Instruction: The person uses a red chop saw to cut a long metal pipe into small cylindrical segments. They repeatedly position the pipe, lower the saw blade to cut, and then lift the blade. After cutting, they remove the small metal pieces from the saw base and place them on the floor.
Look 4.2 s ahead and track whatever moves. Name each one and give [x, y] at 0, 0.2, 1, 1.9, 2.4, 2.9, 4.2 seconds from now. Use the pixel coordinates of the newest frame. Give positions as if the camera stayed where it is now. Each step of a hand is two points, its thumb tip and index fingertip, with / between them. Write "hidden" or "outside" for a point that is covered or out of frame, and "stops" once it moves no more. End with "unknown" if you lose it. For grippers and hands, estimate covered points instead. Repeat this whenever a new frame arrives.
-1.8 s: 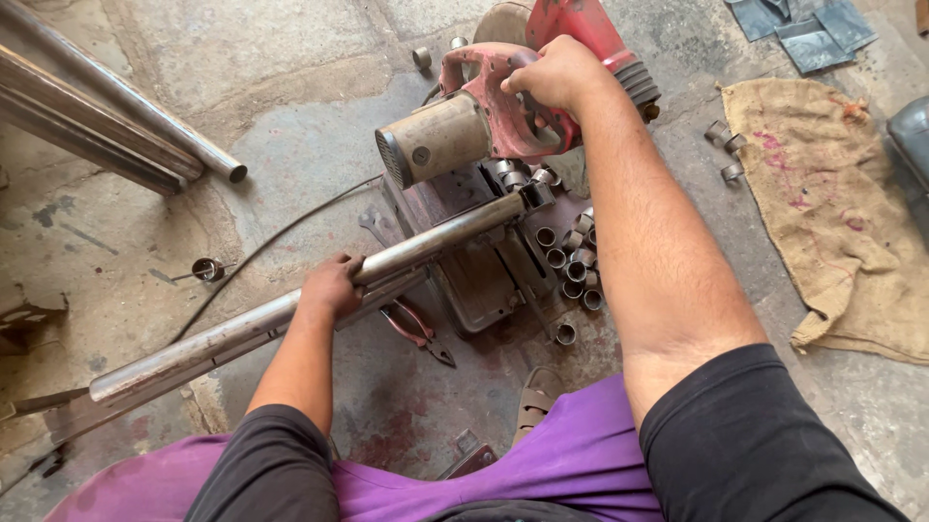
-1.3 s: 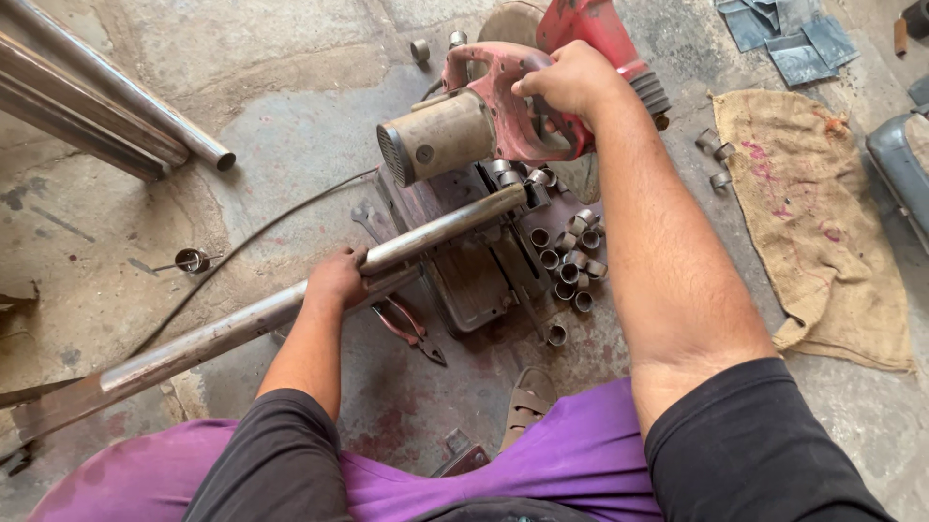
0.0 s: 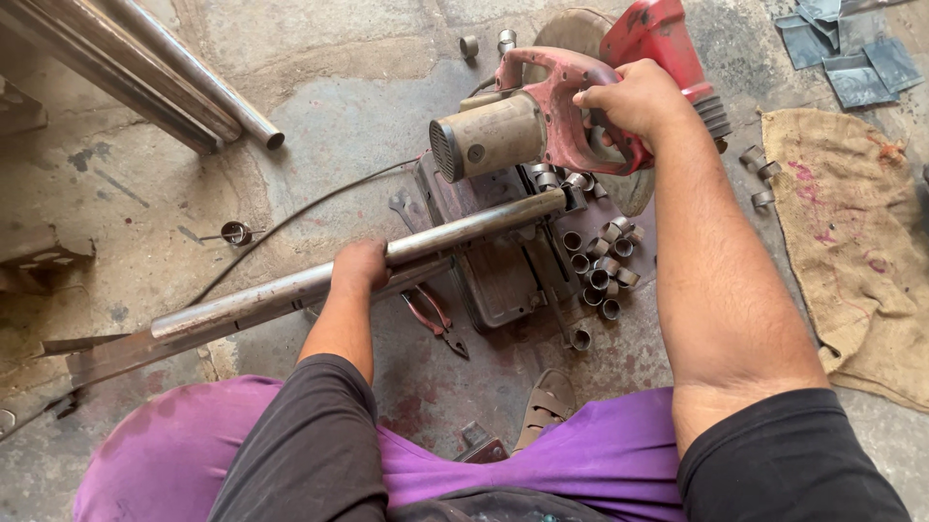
red chop saw: [549, 130] [548, 136] [542, 181] [543, 187] stops
right hand: [579, 102]/[589, 105] [579, 118]/[591, 116] [579, 214]/[592, 206] [575, 224]/[588, 215] [575, 226]/[588, 216] [574, 227]/[589, 219] [572, 232]/[585, 223]

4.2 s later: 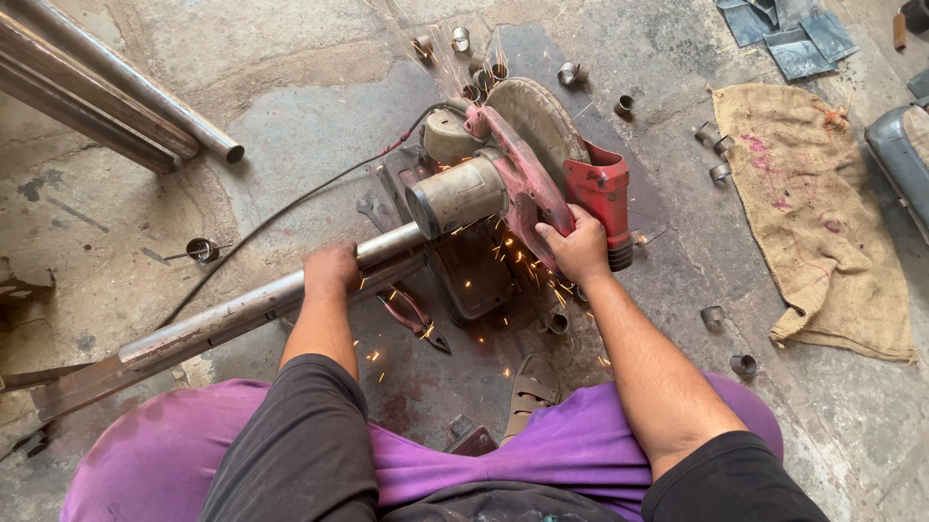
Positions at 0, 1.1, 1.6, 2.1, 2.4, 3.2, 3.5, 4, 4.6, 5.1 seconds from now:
red chop saw: [507, 186] [506, 187] [505, 188] [510, 180] [505, 143] [506, 141] [504, 163] [503, 177] stops
right hand: [539, 225]/[551, 216] [538, 234]/[551, 223] [538, 235]/[552, 224] [541, 213]/[553, 201] [530, 138]/[538, 133] [534, 141]/[546, 140] [539, 186]/[551, 184] [539, 209]/[552, 204] stops

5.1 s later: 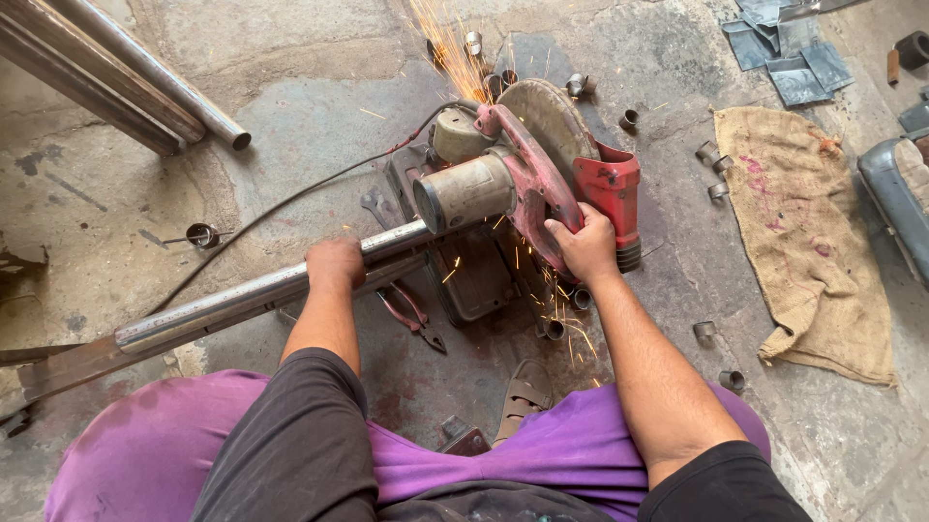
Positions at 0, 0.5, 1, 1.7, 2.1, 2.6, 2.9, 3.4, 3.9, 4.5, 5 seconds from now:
red chop saw: [517, 183] [516, 183] [515, 184] [515, 188] [519, 184] [523, 139] [523, 136] [521, 138] [518, 164] [514, 179] [515, 179]
right hand: [548, 223]/[561, 219] [549, 223]/[560, 219] [547, 229]/[559, 224] [546, 237]/[559, 229] [549, 222]/[562, 212] [551, 131]/[560, 130] [548, 128]/[559, 130] [551, 138]/[562, 139] [552, 188]/[562, 186] [548, 216]/[562, 212] [548, 219]/[562, 214]

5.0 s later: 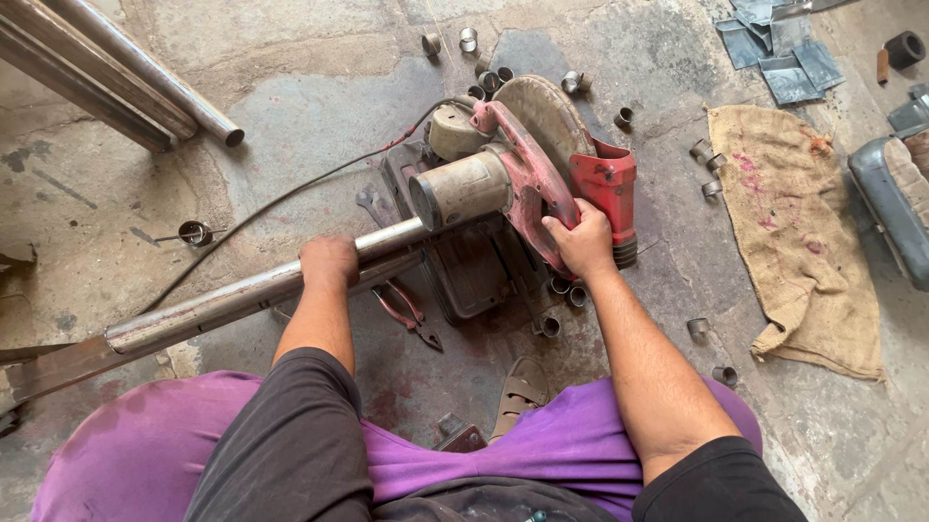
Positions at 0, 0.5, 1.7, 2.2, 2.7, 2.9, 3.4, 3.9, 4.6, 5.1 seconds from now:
red chop saw: [512, 178] [512, 179] [510, 181] [511, 186] [512, 187] [513, 188] [519, 153] [514, 141] [511, 175] [511, 179]
right hand: [545, 219]/[559, 214] [546, 219]/[557, 216] [544, 225]/[554, 219] [543, 233]/[554, 224] [543, 236]/[555, 226] [544, 237]/[556, 227] [553, 165]/[564, 159] [550, 143]/[560, 142] [548, 209]/[560, 207] [546, 219]/[558, 216]

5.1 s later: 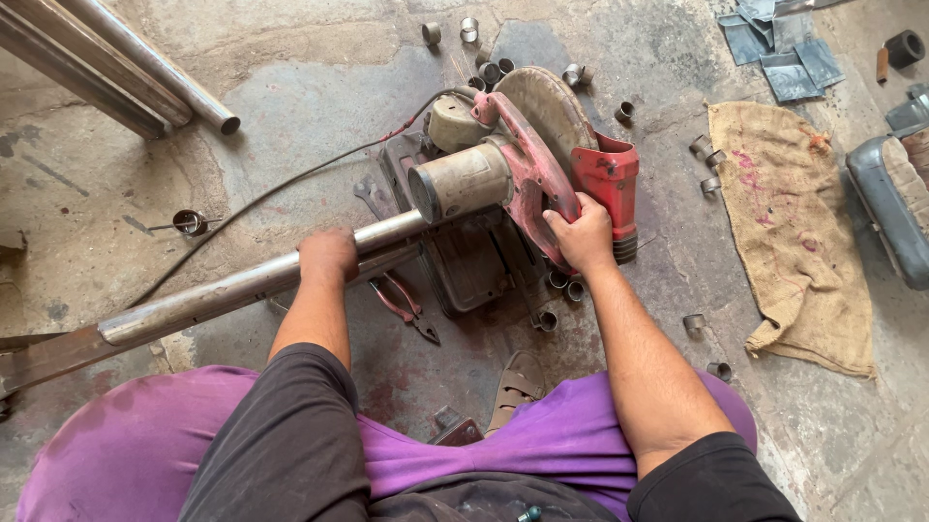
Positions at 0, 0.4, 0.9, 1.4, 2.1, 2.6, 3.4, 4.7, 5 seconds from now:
long metal pipe: [314, 258] [313, 260] [317, 256] [312, 249] [340, 245] [329, 251] [331, 246] [322, 249] [322, 249]
red chop saw: [512, 171] [512, 173] [518, 169] [519, 95] [518, 97] [513, 97] [511, 101] [510, 156] [511, 161]
left hand: [343, 260]/[344, 240] [343, 260]/[344, 240] [345, 257]/[346, 238] [349, 252]/[347, 216] [380, 254]/[388, 217] [363, 254]/[363, 224] [369, 251]/[365, 223] stops
right hand: [547, 212]/[560, 209] [547, 214]/[559, 211] [550, 202]/[562, 190] [545, 60]/[558, 65] [544, 65]/[556, 66] [544, 68]/[552, 68] [543, 70]/[549, 68] [545, 187]/[560, 184] [545, 199]/[558, 195]

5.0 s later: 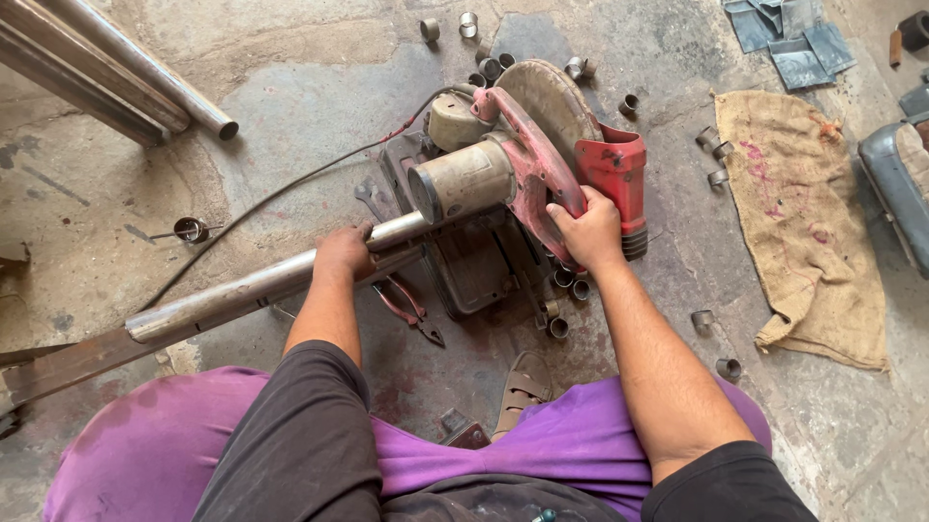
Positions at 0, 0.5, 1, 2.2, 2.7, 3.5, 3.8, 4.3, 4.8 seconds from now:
red chop saw: [515, 170] [515, 171] [515, 172] [514, 175] [514, 176] [514, 179] [515, 181] [516, 182] [514, 132]
right hand: [550, 207]/[564, 203] [549, 212]/[562, 207] [549, 212]/[562, 208] [546, 215]/[558, 211] [546, 218]/[558, 213] [545, 224]/[558, 218] [545, 227]/[558, 219] [547, 228]/[560, 218] [546, 131]/[556, 128]

